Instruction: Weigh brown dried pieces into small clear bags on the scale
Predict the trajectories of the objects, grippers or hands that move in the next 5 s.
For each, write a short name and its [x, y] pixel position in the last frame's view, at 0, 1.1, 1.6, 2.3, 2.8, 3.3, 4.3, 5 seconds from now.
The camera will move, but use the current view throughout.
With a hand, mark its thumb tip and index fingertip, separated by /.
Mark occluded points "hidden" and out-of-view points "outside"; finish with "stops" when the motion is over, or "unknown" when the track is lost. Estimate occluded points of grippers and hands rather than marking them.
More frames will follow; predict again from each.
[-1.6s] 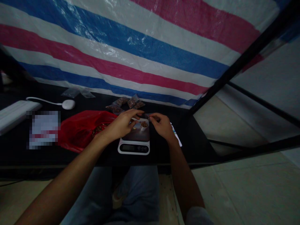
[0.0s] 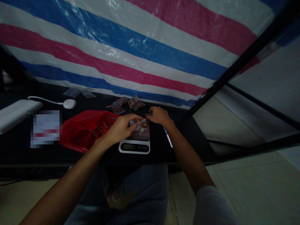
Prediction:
small clear zip bag: [135, 124] [131, 122] [134, 128] [132, 126] [131, 125] [131, 126] [132, 130] [127, 111]
small clear measuring cup: [144, 126] [144, 126] [145, 125] [139, 118] [144, 125] [142, 126] hidden [138, 127]
left hand: [140, 122]/[143, 121] [137, 129]/[133, 114] [138, 133]/[136, 121] [138, 129]/[135, 114] [135, 129]/[127, 111] [136, 132]/[127, 110] [128, 124]/[128, 126] [122, 103]/[122, 106]
right hand: [147, 116]/[149, 113] [147, 120]/[146, 116] [144, 130]/[144, 123] [140, 124]/[132, 123] [140, 130]/[137, 121] [138, 126]/[138, 127] [131, 124]/[131, 126] [162, 123]/[161, 123]

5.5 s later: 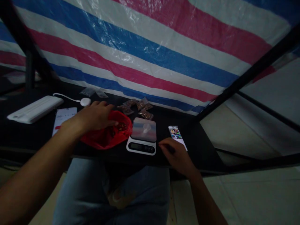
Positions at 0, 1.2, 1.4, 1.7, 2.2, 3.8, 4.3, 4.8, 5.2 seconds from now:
red plastic bag of brown dried pieces: [107, 131] [100, 137] [100, 138] [98, 134] [97, 129] [98, 128] [100, 128] [105, 128] [105, 128]
left hand: [117, 120]/[114, 111] [107, 123]/[102, 124] [106, 127]/[102, 124] [96, 126]/[102, 124] [84, 121]/[93, 116] [119, 139]/[122, 132] [118, 130]/[115, 132] [146, 114]/[150, 117] [147, 118]/[150, 116]
right hand: [161, 145]/[157, 145] [114, 124]/[116, 126] [117, 144]/[117, 133] [127, 127]/[118, 126] [132, 116]/[134, 124] [145, 112]/[141, 113] [146, 139]/[145, 141] [172, 124]/[167, 123] [183, 143]/[182, 135]

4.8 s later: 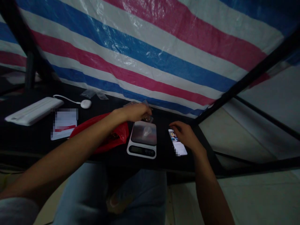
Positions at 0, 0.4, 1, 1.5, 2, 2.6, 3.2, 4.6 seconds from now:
small clear zip bag: [148, 118] [151, 118] [136, 109] [111, 134] [113, 140] [114, 148] [109, 143] [115, 145]
left hand: [147, 117]/[151, 120] [148, 121]/[150, 119] [142, 110]/[141, 97] [115, 138]/[117, 124] [118, 149]/[114, 125] [116, 153]/[111, 135] [117, 151]/[111, 128] [126, 155]/[122, 131]
right hand: [173, 127]/[168, 126] [183, 146]/[182, 138] [178, 145]/[181, 135] [183, 148]/[182, 136] [182, 147]/[182, 137] [185, 148]/[182, 138] [182, 145]/[181, 137] [182, 144]/[181, 135]

